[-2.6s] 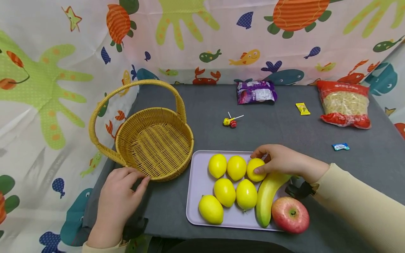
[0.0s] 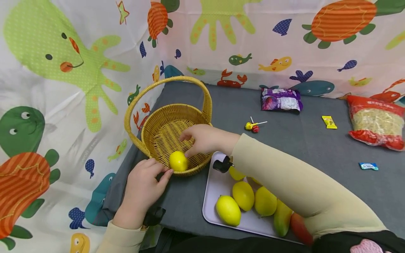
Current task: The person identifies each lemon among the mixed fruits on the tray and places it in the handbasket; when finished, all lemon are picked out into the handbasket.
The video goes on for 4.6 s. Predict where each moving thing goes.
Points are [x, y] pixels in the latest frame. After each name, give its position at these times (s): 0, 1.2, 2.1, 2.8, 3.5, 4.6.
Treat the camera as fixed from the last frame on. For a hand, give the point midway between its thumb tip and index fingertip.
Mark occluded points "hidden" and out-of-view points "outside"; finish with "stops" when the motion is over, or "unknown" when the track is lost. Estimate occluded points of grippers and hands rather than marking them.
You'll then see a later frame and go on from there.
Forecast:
yellow lemon: hidden [264, 174] [261, 165] [199, 141] [188, 155] [189, 158]
right hand: [184, 148] [256, 165] [254, 162] [194, 137] [184, 154] [218, 134]

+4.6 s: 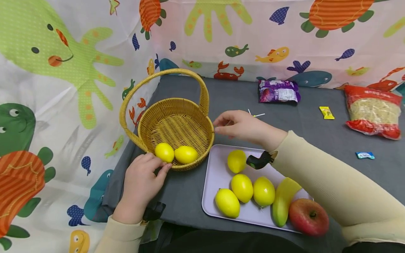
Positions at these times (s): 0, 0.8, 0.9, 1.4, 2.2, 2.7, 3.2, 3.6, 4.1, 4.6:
yellow lemon: [237, 161] [235, 162] [233, 162] [230, 162] [217, 177] [216, 178] [220, 166] [200, 136] [193, 145] [192, 144]
right hand: [216, 129] [233, 152] [231, 154] [229, 156] [216, 173] [214, 174] [218, 162] [199, 135] [192, 144] [188, 142]

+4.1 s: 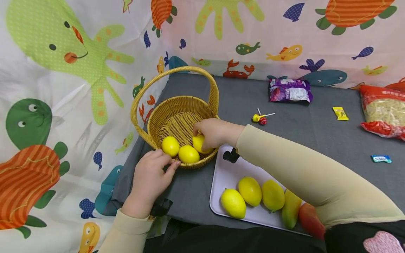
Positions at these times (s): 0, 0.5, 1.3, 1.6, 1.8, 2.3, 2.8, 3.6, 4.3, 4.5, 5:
yellow lemon: [202, 143] [201, 143] [211, 148] stops
yellow lemon: [273, 195] [273, 195] [273, 195] [273, 195] [274, 195] [270, 193] [268, 186] [240, 141] [195, 131] [193, 135] [191, 136]
right hand: [201, 143] [197, 140] [267, 169] [273, 180] [270, 184] [265, 192] [267, 184] [233, 139] [190, 124] [191, 129] [191, 131]

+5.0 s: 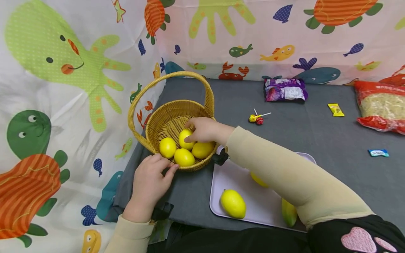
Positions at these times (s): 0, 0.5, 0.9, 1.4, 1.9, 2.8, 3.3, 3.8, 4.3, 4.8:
yellow lemon: [259, 179] [259, 179] [259, 179] [266, 175] [264, 175] [231, 138] [195, 127] [196, 130] [198, 132] [200, 131]
right hand: [187, 133] [207, 132] [246, 147] [260, 166] [259, 173] [228, 131] [194, 122] [194, 127] [195, 127] [200, 133]

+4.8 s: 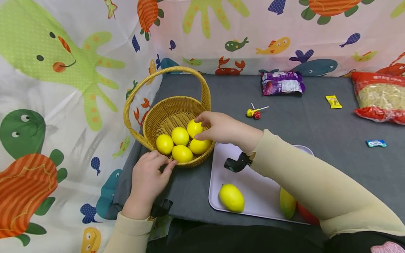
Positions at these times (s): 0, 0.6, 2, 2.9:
yellow lemon: [232, 197] [232, 197] [195, 136] [182, 137]
right hand: [197, 130] [221, 174] [191, 131] [180, 134]

